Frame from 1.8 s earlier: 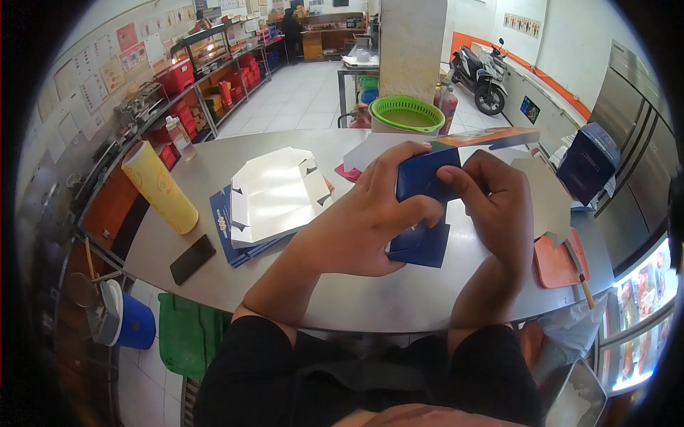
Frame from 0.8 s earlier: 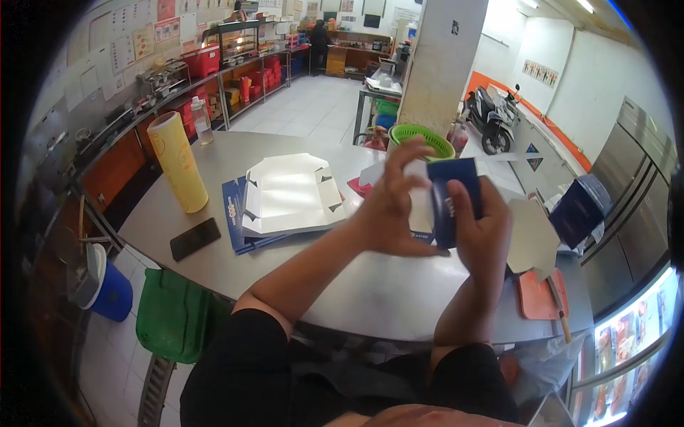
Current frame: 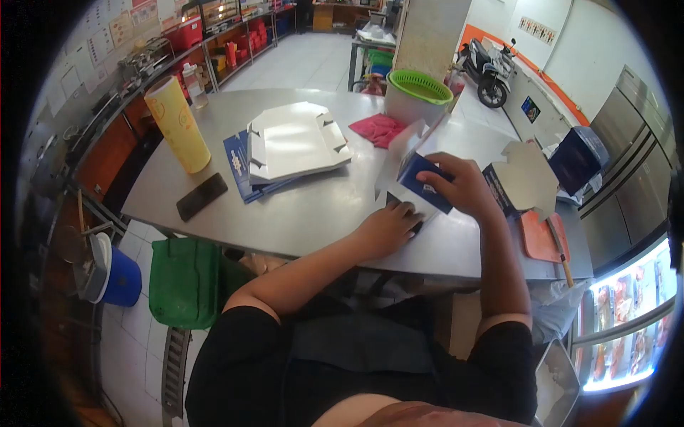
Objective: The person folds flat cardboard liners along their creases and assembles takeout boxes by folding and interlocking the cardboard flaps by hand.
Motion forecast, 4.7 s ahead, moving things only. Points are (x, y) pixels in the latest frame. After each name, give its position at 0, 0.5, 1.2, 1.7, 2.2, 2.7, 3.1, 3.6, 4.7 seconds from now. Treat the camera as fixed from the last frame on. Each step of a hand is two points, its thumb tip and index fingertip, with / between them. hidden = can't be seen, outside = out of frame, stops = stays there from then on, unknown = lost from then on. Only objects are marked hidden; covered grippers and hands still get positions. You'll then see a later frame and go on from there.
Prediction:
blue and orange takeout box: (430, 173) (417, 191) (407, 197) (405, 201) (402, 201) (411, 201) (427, 200) (439, 206) (452, 197)
open blue takeout box: (398, 190) (402, 208) (401, 215) (399, 214) (404, 224) (411, 229) (412, 230) (428, 237) (433, 239)
left hand: (411, 235)/(420, 216) (417, 238)/(423, 220) (417, 239)/(419, 229) (418, 239)/(418, 231) (418, 241)/(412, 224) (420, 246)/(412, 225) (424, 246)/(412, 214) (423, 234)/(411, 208) (315, 164)/(310, 153)
right hand: (420, 179)/(425, 162) (409, 193)/(422, 185) (409, 203)/(420, 197) (407, 200)/(420, 196) (410, 210)/(421, 205) (416, 211)/(425, 206) (415, 217)/(423, 216) (465, 192)/(460, 191) (485, 202)/(475, 204)

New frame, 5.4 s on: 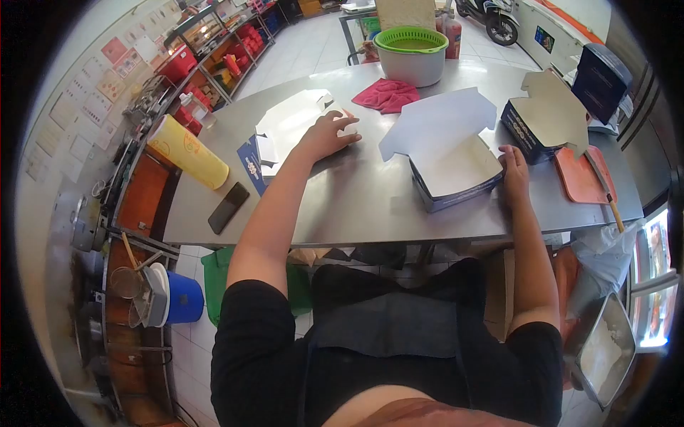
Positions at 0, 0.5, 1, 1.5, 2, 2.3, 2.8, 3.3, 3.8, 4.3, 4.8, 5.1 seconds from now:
blue and orange Mang Katsu box: (299, 126) (302, 124) (299, 124) (283, 98) (311, 160) (326, 188) (320, 181) (331, 168) (329, 176) (375, 185) (346, 135) (372, 113)
left hand: (358, 138)/(355, 124) (350, 137)/(348, 124) (330, 118)/(327, 109) (229, 114)/(209, 109) (192, 222)/(253, 150) (277, 202)/(285, 173) (304, 202)/(295, 173) (314, 199)/(299, 163) (305, 202)/(299, 164) (339, 258)/(356, 229) (334, 181)/(311, 156) (341, 177)/(356, 166)
right hand: (507, 146)/(499, 149) (507, 146)/(499, 149) (508, 145)/(498, 149) (529, 155)/(528, 148) (357, 206)/(323, 187) (370, 207)/(364, 171) (364, 268)/(346, 220) (361, 231)/(342, 194) (348, 260)/(343, 197) (383, 144)/(387, 123) (422, 112)/(430, 90) (396, 131)/(407, 109)

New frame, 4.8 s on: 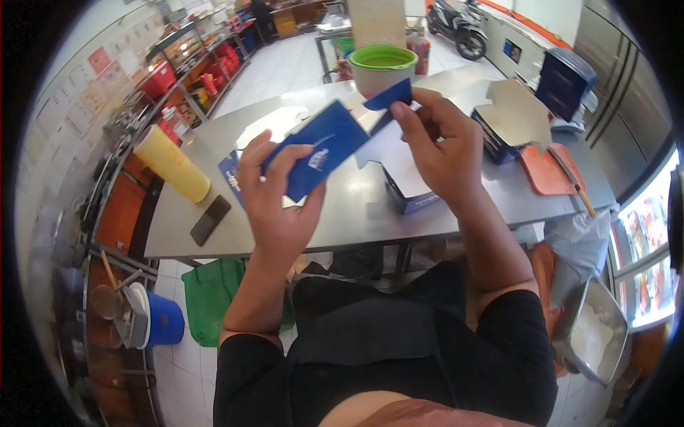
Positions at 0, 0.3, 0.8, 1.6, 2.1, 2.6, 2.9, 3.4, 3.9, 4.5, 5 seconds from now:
blue and orange Mang Katsu box: (326, 141) (343, 120) (344, 109) (317, 131) (319, 146) (338, 159) (348, 139) (323, 135) (353, 126) (375, 175) (385, 162)
left hand: (319, 174)/(302, 149) (326, 170)/(341, 156) (332, 170)/(242, 126) (290, 189)/(259, 125) (356, 193)/(324, 161) (361, 214)/(325, 174) (361, 203)/(330, 171) (352, 177)/(307, 161) (345, 189)/(345, 160) (349, 254)/(365, 224) (355, 246)/(367, 228)
right hand: (394, 110)/(400, 93) (373, 127)/(381, 109) (401, 121)/(390, 126) (401, 163)/(377, 170) (381, 196)/(355, 141) (350, 216)/(347, 188) (351, 213)/(354, 191) (369, 164)/(380, 167) (361, 181)/(374, 179) (380, 175)/(390, 162) (381, 183)/(395, 182)

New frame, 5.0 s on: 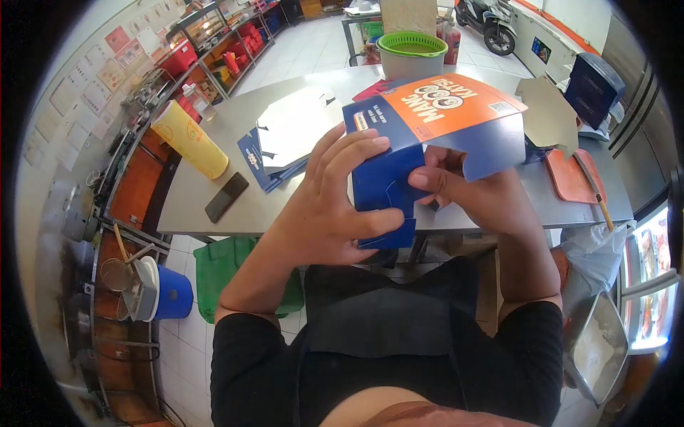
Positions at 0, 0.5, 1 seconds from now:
blue and orange Mang Katsu box: (417, 149) (429, 141) (436, 139)
left hand: (377, 236)/(393, 218) (395, 222)/(393, 214) (405, 205)/(408, 220)
right hand: (411, 172)/(426, 172) (419, 181)/(425, 168) (420, 198)/(423, 179)

